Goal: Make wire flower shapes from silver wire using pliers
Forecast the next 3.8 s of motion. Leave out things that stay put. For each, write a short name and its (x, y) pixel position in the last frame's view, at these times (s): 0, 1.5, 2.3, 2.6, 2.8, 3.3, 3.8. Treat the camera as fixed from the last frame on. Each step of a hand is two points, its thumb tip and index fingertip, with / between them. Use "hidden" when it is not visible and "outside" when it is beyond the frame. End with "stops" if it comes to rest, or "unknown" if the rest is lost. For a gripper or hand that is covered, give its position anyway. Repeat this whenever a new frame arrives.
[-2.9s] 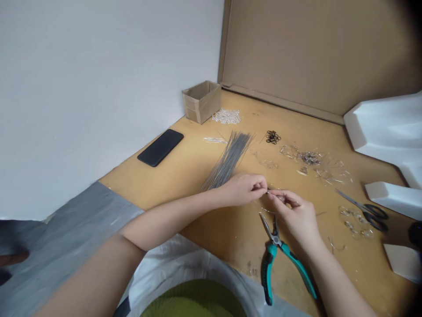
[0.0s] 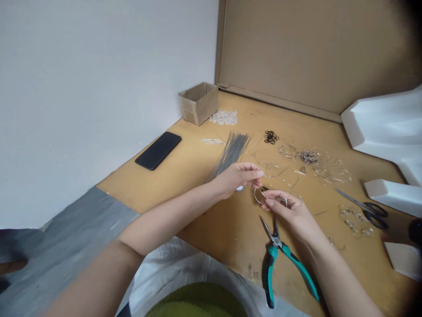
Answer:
left hand: (268, 173)/(262, 177) (272, 190)/(270, 193) (271, 185)/(268, 185) (271, 195)/(268, 187) (270, 196)/(267, 190) (266, 187)/(264, 187) (272, 186)/(266, 187)
right hand: (267, 201)/(263, 195) (274, 195)/(271, 193) (280, 191)/(270, 192) (288, 187)/(278, 188) (289, 187)/(278, 188) (285, 189)/(272, 189) (281, 191)/(271, 189)

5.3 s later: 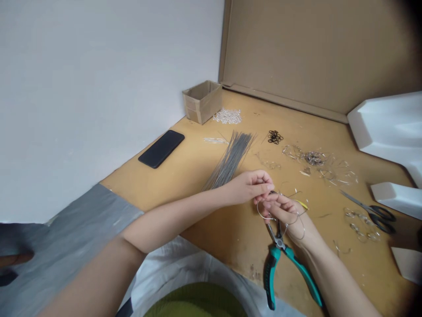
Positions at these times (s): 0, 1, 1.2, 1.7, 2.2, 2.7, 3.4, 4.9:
looped silver wire: (280, 212) (280, 214) (280, 214) (286, 216) (286, 216) (288, 217) (280, 211) (271, 201)
left hand: (277, 187)/(271, 190) (279, 192)/(272, 193) (279, 190)/(272, 192) (280, 195)/(274, 197) (278, 195)/(273, 197) (277, 199)/(276, 201) (277, 194)/(273, 196) (269, 187)/(272, 189)
right hand: (264, 203)/(262, 201) (265, 203)/(264, 217) (265, 204)/(261, 213) (264, 204)/(263, 212) (265, 205)/(260, 213) (266, 205)/(273, 223) (271, 205)/(265, 205) (287, 194)/(282, 194)

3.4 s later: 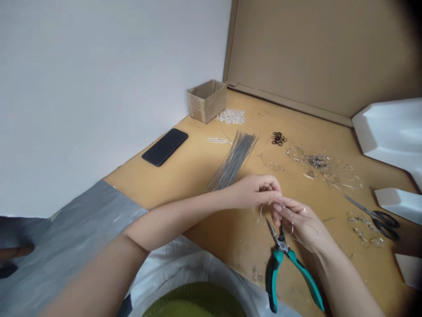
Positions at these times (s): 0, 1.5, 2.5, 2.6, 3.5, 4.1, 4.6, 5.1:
looped silver wire: (285, 214) (275, 203) (264, 183) (263, 183) (264, 184) (266, 188) (266, 200) (263, 199)
green-handled pliers: (284, 254) (284, 254) (278, 257) (277, 255) (299, 242) (323, 210) (307, 208) (300, 210)
left hand: (283, 197)/(278, 199) (274, 189)/(277, 191) (266, 181)/(264, 182) (265, 180)/(263, 182) (266, 177)/(263, 179) (269, 180)/(263, 182) (272, 187)/(266, 187) (264, 191)/(263, 192)
right hand: (275, 207)/(269, 207) (293, 197)/(287, 197) (271, 268)/(281, 235) (275, 266)/(279, 234) (307, 251)/(303, 232) (315, 219)/(312, 204) (304, 216)/(300, 200) (301, 215)/(302, 203)

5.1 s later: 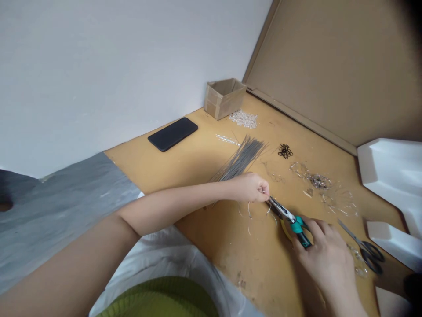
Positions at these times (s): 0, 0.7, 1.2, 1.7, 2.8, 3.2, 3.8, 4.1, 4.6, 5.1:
looped silver wire: (263, 207) (265, 211) (266, 212) (267, 214) (261, 207) (265, 210) (273, 233) (275, 225) (280, 224) (286, 224)
green-handled pliers: (296, 225) (298, 224) (298, 226) (299, 227) (299, 224) (303, 219) (312, 220) stops
left hand: (266, 200)/(264, 200) (269, 200)/(266, 200) (270, 201)/(267, 200) (270, 201)/(267, 201) (269, 196)/(265, 197) (272, 198)/(269, 198) (280, 217)/(272, 218) (282, 215)/(275, 214) (279, 209)/(275, 208) (287, 206)/(279, 201)
right hand: (296, 230)/(299, 219) (298, 227)/(302, 219) (298, 228)/(301, 220) (298, 230)/(300, 223) (297, 229)/(298, 218) (296, 221)/(308, 217) (291, 219)/(278, 220) (285, 222)/(278, 218) (296, 221)/(291, 214) (298, 230)/(291, 221)

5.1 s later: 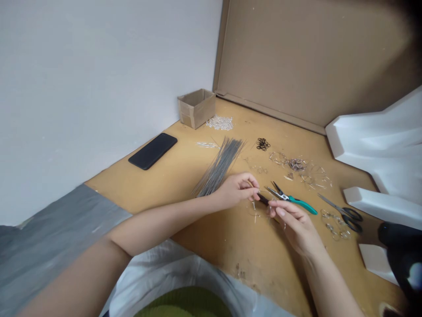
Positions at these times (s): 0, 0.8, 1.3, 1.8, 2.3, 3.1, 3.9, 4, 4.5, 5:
looped silver wire: (265, 208) (266, 211) (264, 212) (265, 210) (269, 213) (268, 217) (267, 222) (267, 222) (260, 213) (256, 220)
left hand: (262, 191)/(256, 189) (265, 209)/(262, 207) (264, 200)/(257, 202) (267, 199)/(260, 202) (269, 210)/(262, 212) (263, 214)/(269, 200) (266, 210)/(268, 201) (264, 208)/(267, 207) (257, 189)/(254, 192) (262, 207)/(261, 198)
right hand: (277, 210)/(270, 204) (276, 214)/(265, 206) (267, 218)/(263, 208) (271, 220)/(266, 207) (265, 218)/(271, 217) (274, 207)/(272, 212) (273, 206)/(269, 213) (271, 206)/(267, 212) (276, 210)/(267, 195) (264, 212)/(259, 208)

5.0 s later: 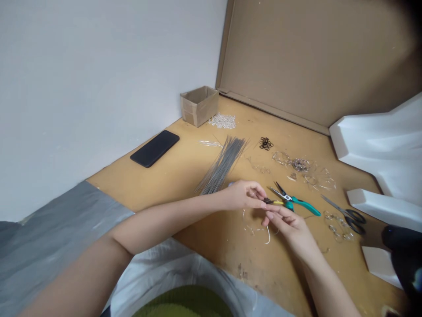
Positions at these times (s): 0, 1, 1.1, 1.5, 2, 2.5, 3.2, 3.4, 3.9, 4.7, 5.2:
looped silver wire: (260, 220) (266, 222) (266, 222) (267, 222) (270, 219) (270, 203) (266, 214) (267, 215) (265, 201) (271, 193) (271, 200)
left hand: (266, 208)/(264, 198) (271, 201)/(265, 207) (271, 200)/(263, 206) (274, 202)/(264, 207) (272, 204)/(267, 206) (266, 185)/(261, 192) (265, 195)/(264, 202) (266, 196)/(264, 202) (261, 183)/(260, 190) (260, 178)/(260, 182) (263, 195)/(261, 194)
right hand: (268, 212)/(262, 208) (272, 213)/(272, 217) (273, 212)/(272, 218) (272, 213)/(270, 217) (275, 211)/(271, 207) (283, 208)/(282, 192) (274, 210)/(272, 207) (275, 209)/(271, 206) (273, 208)/(269, 196) (275, 205)/(274, 196) (285, 202)/(281, 197)

